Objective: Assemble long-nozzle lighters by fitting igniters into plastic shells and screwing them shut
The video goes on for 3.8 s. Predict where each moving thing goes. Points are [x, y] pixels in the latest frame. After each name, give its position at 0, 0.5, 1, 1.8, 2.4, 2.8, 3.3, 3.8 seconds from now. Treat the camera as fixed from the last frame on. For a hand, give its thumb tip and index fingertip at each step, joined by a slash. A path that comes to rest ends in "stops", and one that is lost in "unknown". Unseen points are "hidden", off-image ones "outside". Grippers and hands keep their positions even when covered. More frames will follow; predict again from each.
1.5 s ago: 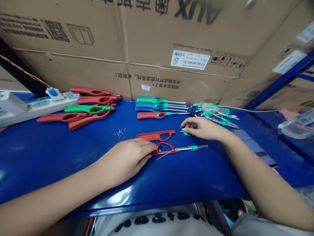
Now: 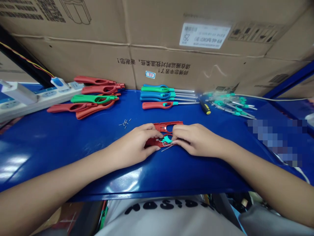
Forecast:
left hand: [160, 146]/[165, 139] [159, 146]/[165, 140] [163, 149]/[168, 140] [165, 144]/[165, 141] [159, 145]/[161, 140] [157, 146]/[160, 140] [160, 146]/[163, 146] [160, 146]/[163, 147]
right hand: [174, 142]/[175, 144] [175, 144]/[175, 147] [171, 147]/[170, 138] [176, 148]/[171, 139] [181, 138]/[182, 136] [178, 140]/[176, 136] [178, 144]/[180, 146] [178, 143]/[175, 143]

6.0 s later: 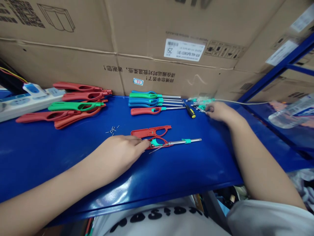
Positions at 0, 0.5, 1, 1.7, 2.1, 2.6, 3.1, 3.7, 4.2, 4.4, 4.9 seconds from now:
red lighter body with metal nozzle: hidden hidden [161, 145] [153, 148] [153, 148] [148, 150] [149, 148] [153, 147] stops
small clear gas tank with valve: hidden hidden [202, 103] [152, 141] [154, 150] [146, 135] [148, 138] [144, 141] stops
right hand: [207, 113]/[205, 113] [207, 114]/[207, 112] [200, 105]/[205, 104] [159, 137]/[151, 135] [159, 149]/[153, 146] [159, 152]/[157, 151] [161, 151]/[160, 152] [158, 142]/[159, 143] stops

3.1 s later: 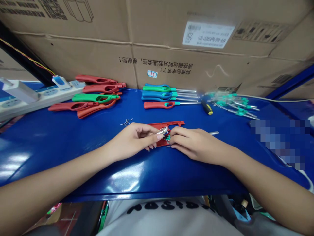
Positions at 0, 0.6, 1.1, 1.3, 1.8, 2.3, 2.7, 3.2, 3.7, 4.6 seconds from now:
small clear gas tank with valve: [161, 132] [157, 135] [158, 135] [158, 135] [158, 136] [158, 137] [159, 138] [159, 138] [159, 139] [159, 135]
left hand: [164, 137]/[165, 139] [163, 138]/[166, 137] [163, 139]/[167, 136] [164, 139]/[167, 136] [166, 140]/[168, 137] [166, 141]/[170, 138] [167, 142]/[171, 140] [166, 142]/[171, 140] [166, 143]/[169, 143] [165, 140]/[169, 134]
right hand: [174, 146]/[172, 147] [172, 138]/[172, 138] [173, 136]/[174, 136] [173, 136]/[174, 136] [173, 136]/[173, 136] [172, 136]/[174, 137] [172, 137]/[173, 138] [172, 137]/[174, 137] [170, 138]/[175, 138] [171, 133]/[174, 137]

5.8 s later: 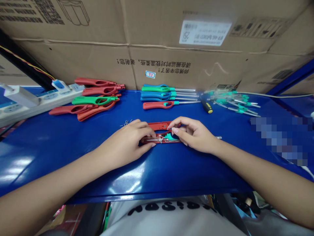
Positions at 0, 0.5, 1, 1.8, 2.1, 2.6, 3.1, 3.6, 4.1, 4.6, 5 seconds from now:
red shell cover half: [161, 126] [161, 126] [161, 126] [161, 126] [161, 126] [161, 126] [161, 126] [163, 125] [165, 126] [163, 134] [162, 137]
left hand: [155, 143]/[155, 141] [156, 142]/[162, 141] [158, 142]/[161, 142] [157, 142]/[160, 143] [156, 143]/[160, 142] [161, 149]/[171, 144] [159, 150]/[172, 144] [159, 151]/[171, 143] [155, 135]/[164, 122] [156, 141]/[161, 130] [155, 145]/[157, 139]
right hand: [172, 130]/[170, 130] [172, 138]/[163, 133] [174, 146]/[162, 144] [174, 141]/[168, 140] [174, 141]/[170, 140] [177, 140]/[172, 140] [180, 140]/[175, 140] [183, 128]/[176, 128] [178, 122]/[178, 123] [173, 140]/[170, 128] [173, 142]/[169, 133]

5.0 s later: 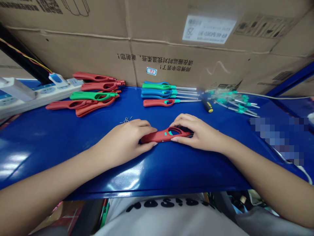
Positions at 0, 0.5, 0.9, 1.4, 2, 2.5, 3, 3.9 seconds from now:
red lighter body with metal nozzle: [165, 138] [164, 138] [165, 138] [166, 135] [168, 132] [165, 134] [167, 129] [162, 128]
red shell cover half: [163, 135] [163, 135] [163, 136] [164, 133] [166, 130] [163, 133] [165, 129] [160, 128]
left hand: [155, 143]/[157, 136] [155, 142]/[156, 138] [153, 142]/[157, 135] [159, 139]/[159, 136] [160, 139]/[164, 123] [161, 141]/[162, 130] [160, 138]/[162, 128] [158, 135]/[159, 131]
right hand: [173, 140]/[170, 131] [173, 141]/[170, 132] [174, 142]/[170, 132] [175, 138]/[173, 135] [178, 131]/[176, 129] [177, 140]/[168, 132] [179, 130]/[178, 129] [181, 126]/[178, 125]

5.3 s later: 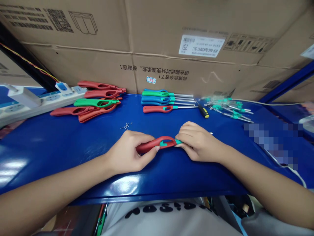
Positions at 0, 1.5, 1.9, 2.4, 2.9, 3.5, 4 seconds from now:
red lighter body with metal nozzle: [159, 143] [162, 139] [162, 138] [166, 138] [170, 139] [170, 145] [167, 148]
red shell cover half: [158, 142] [160, 138] [161, 137] [164, 137] [167, 138] [168, 144] [166, 147]
black and yellow screwdriver: [203, 111] [203, 111] [203, 111] [208, 107] [213, 102] [160, 129] [155, 131]
left hand: [159, 148]/[155, 152] [158, 144]/[160, 139] [158, 143]/[160, 138] [154, 143]/[157, 134] [152, 143]/[158, 138] [160, 152]/[164, 146] [160, 157]/[166, 149]
right hand: [178, 143]/[177, 144] [176, 139]/[180, 139] [176, 139]/[180, 139] [188, 114]/[192, 114] [208, 102]/[207, 97] [164, 134]/[158, 126] [159, 136]/[153, 127]

